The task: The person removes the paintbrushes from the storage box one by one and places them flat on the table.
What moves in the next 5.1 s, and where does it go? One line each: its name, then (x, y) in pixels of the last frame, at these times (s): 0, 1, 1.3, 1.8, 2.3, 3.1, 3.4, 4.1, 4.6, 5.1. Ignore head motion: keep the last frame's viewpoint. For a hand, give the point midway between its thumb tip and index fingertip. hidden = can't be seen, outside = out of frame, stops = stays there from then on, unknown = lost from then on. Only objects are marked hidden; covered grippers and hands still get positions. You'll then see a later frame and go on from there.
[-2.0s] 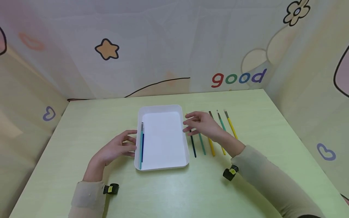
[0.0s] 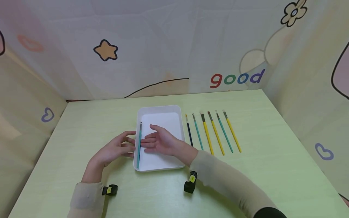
teal paintbrush: (140, 145) (139, 146) (139, 146) (141, 145) (147, 143) (162, 138) (168, 137) (190, 128) (212, 121) (227, 121)
right hand: (151, 130) (143, 138) (142, 140) (144, 139) (149, 136) (163, 132) (168, 130) (190, 123) (210, 116) (223, 115)

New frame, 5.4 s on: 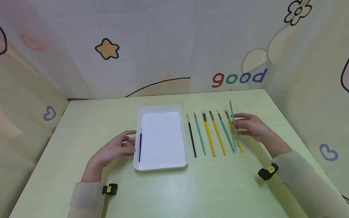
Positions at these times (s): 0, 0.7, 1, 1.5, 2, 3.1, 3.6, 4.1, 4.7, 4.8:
teal paintbrush: (234, 123) (239, 126) (239, 127) (238, 127) (242, 127) (243, 129) stops
right hand: (230, 118) (234, 121) (234, 122) (233, 123) (237, 123) (238, 125) (232, 119) (203, 121) (166, 133) (162, 136)

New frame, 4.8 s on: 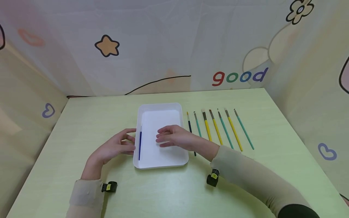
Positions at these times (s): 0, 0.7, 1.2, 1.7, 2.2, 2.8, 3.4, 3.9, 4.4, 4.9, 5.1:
small dark blue paintbrush: (140, 142) (140, 142) (140, 142) (140, 143) (139, 145) (139, 145) (143, 142) (152, 138) (161, 136) (177, 133) (184, 134)
right hand: (162, 134) (148, 137) (147, 136) (145, 136) (145, 140) (143, 140) (147, 136) (155, 133) (163, 130) (177, 126) (184, 127)

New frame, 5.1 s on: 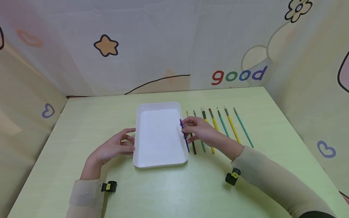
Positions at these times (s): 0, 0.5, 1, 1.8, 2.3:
small dark blue paintbrush: (184, 133) (204, 131) (226, 128) (249, 123) (251, 126)
right hand: (183, 126) (201, 125) (222, 122) (243, 119) (245, 122)

